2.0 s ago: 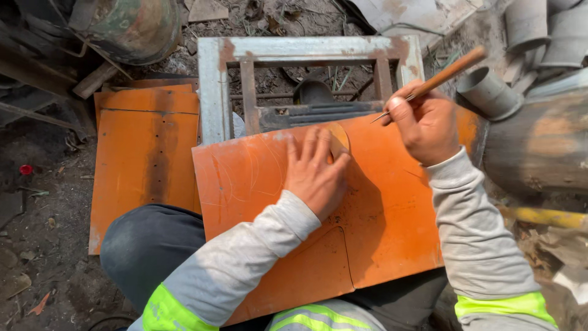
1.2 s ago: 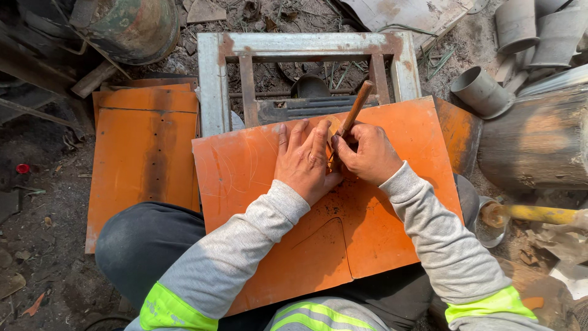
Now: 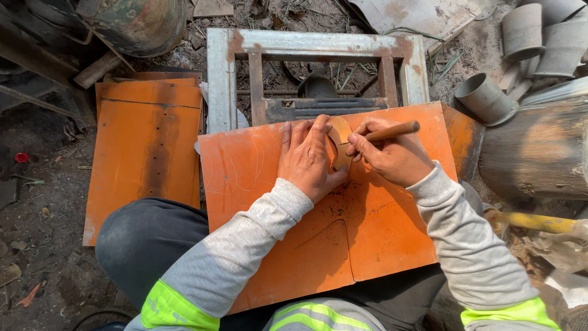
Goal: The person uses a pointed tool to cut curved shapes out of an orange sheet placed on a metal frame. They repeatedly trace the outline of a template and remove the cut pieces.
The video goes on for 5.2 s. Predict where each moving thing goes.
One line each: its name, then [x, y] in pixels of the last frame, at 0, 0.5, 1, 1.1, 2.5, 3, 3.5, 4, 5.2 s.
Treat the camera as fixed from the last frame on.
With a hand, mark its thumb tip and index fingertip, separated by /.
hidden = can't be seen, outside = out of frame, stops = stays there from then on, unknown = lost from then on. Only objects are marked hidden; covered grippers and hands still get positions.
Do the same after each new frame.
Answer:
wooden-handled pointed scriber: [379, 135] [358, 118] [377, 134] [406, 132] [436, 174] [379, 171] [368, 172] stops
curved orange template: [342, 143] [336, 141] [341, 142] [341, 143] [356, 154] [368, 144] [361, 144] stops
left hand: [342, 172]/[325, 115] [341, 168]/[322, 114] [342, 172]/[320, 114] [341, 171]/[329, 118] [350, 121]/[357, 122] [332, 114]/[346, 112] [336, 121]/[351, 116] [348, 123]/[353, 117] [346, 123]/[353, 118]
right hand: [353, 139]/[355, 143] [337, 128]/[347, 139] [347, 134]/[342, 139] [374, 126]/[368, 132] [434, 147]/[423, 146] [365, 172]/[373, 157] [356, 173]/[364, 156] stops

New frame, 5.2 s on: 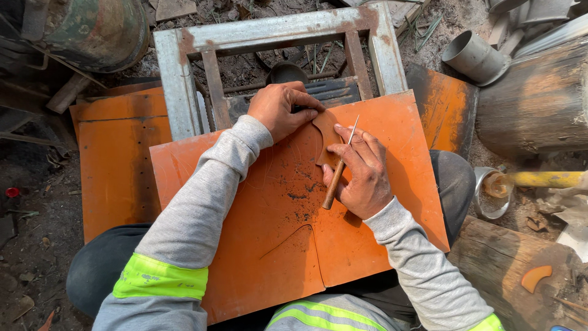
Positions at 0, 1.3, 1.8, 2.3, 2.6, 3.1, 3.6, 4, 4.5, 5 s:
wooden-handled pointed scriber: [340, 165] [340, 165] [340, 162] [342, 162] [387, 131] [382, 114] [375, 118] [375, 128] [374, 190] [383, 192]
curved orange template: [329, 134] [330, 136] [330, 133] [331, 139] [332, 144] stops
left hand: [313, 114]/[320, 108] [316, 137]/[320, 109] [308, 126]/[319, 108] [319, 155]/[325, 130] [326, 165]/[323, 137] [327, 168]/[328, 130] [330, 170]/[328, 132] [329, 167]/[327, 135] [330, 166]/[325, 134] [324, 156]/[324, 144]
right hand: [327, 168]/[332, 150] [329, 170]/[335, 152] [329, 167]/[334, 149] [332, 166]/[337, 150] [369, 118]/[356, 117] [360, 106]/[352, 105] [353, 111]/[344, 114] [355, 119]/[346, 126] [363, 173]/[357, 171] [367, 184]/[358, 180]

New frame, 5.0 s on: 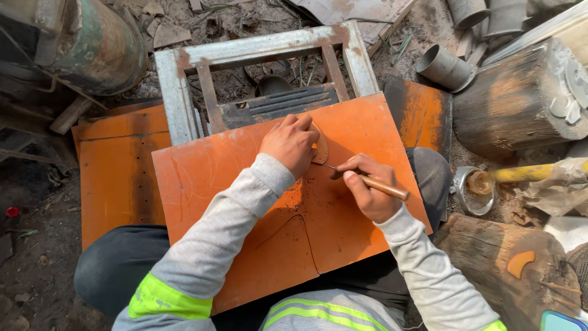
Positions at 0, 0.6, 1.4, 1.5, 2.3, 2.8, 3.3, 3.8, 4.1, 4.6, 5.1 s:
wooden-handled pointed scriber: [363, 179] [348, 175] [380, 168] [387, 156] [308, 78] [302, 78] [317, 76] [347, 97] [323, 116] [318, 117] [321, 137]
curved orange template: [320, 144] [320, 139] [321, 146] [320, 142] [314, 131] [312, 129] [311, 128] [315, 143] [307, 144] stops
left hand: [311, 154]/[311, 144] [314, 155]/[311, 142] [307, 153]/[309, 143] [314, 155]/[312, 141] [332, 154]/[319, 136] [333, 155]/[322, 139] [332, 156]/[321, 140] [316, 163]/[302, 119] [317, 165]/[295, 115] [315, 169]/[291, 117] [316, 167]/[291, 118]
right hand: [348, 173]/[341, 170] [328, 166]/[325, 162] [359, 164]/[350, 164] [367, 152]/[359, 149] [291, 89]/[300, 101] [287, 96]/[299, 107] [301, 89]/[309, 98] [326, 112]/[329, 120] [309, 131]/[310, 139] [305, 135]/[309, 140] [302, 135]/[302, 131]

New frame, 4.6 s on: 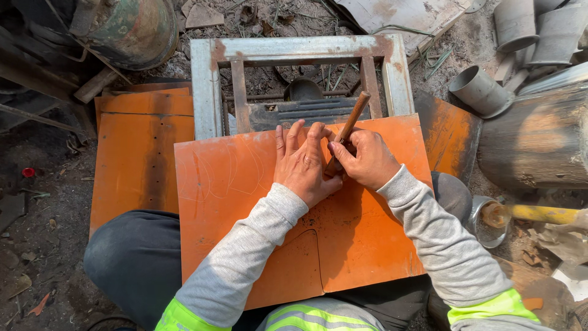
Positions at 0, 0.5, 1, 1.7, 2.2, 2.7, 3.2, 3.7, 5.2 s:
wooden-handled pointed scriber: [349, 127] [350, 151] [444, 171] [449, 205] [393, 173] [378, 178] stops
curved orange template: [330, 154] [329, 155] [335, 147] [316, 141] [373, 139] [365, 139] stops
orange sheet with scribed curves: [305, 212] [305, 212] [305, 209] [310, 201] [314, 205] stops
left hand: [338, 180]/[322, 124] [339, 179]/[321, 125] [346, 189]/[347, 176] [298, 165]/[305, 149] [362, 114]/[370, 109] [343, 133]/[359, 116] [341, 128]/[356, 116] stops
right hand: [333, 145]/[336, 149] [331, 146]/[331, 141] [437, 155]/[429, 149] [440, 188]/[430, 181] [379, 169]/[389, 151] [369, 174]/[372, 155] [367, 175]/[371, 156] [363, 176]/[368, 154] [362, 178]/[366, 155]

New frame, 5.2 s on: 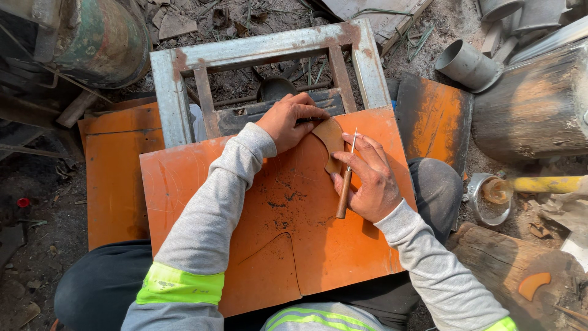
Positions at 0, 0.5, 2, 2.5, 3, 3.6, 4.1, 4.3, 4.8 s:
wooden-handled pointed scriber: [348, 175] [347, 174] [379, 107] [370, 132] [377, 119] [379, 123] [385, 183] [417, 188] [364, 205]
left hand: [311, 126]/[326, 116] [312, 127]/[325, 115] [335, 173]/[332, 137] [333, 173]/[331, 137] [333, 172]/[330, 136] [333, 171]/[332, 137] [333, 168]/[329, 136] [332, 157]/[330, 144] [323, 158]/[322, 149]
right hand: [336, 178]/[336, 155] [337, 178]/[336, 155] [356, 106]/[350, 115] [354, 119]/[347, 127] [358, 112]/[350, 120] [360, 116]/[353, 122] [365, 178]/[361, 185] [398, 177]/[386, 175] [345, 187]/[342, 182]

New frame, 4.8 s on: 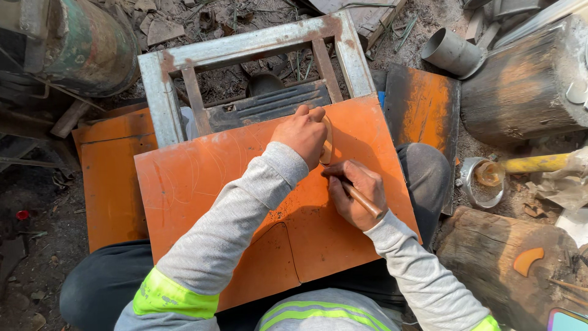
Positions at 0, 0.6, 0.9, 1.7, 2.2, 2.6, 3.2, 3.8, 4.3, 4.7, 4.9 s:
wooden-handled pointed scriber: [355, 193] [355, 199] [394, 178] [315, 80] [317, 81] [316, 82] [407, 81] [331, 113] [322, 110] [387, 129] [402, 155]
curved orange template: [327, 140] [328, 139] [326, 136] [315, 132] [314, 131] [314, 132] [324, 134] [317, 135] [318, 141] [321, 139] [323, 132]
left hand: [313, 151]/[312, 142] [314, 151]/[314, 148] [312, 153]/[315, 148] [331, 154]/[323, 134] [332, 154]/[323, 132] [332, 156]/[324, 132] [321, 160]/[318, 133] [323, 161]/[304, 107] [324, 167]/[298, 110] [322, 165]/[310, 116] [336, 156]/[316, 131]
right hand: [334, 176]/[331, 172] [338, 180]/[337, 176] [372, 165]/[365, 164] [302, 95]/[307, 105] [303, 97]/[307, 105] [302, 100]/[310, 107] [372, 93]/[372, 104] [318, 129]/[324, 135] [311, 125]/[312, 123] [358, 130]/[354, 131] [375, 153]/[369, 156]

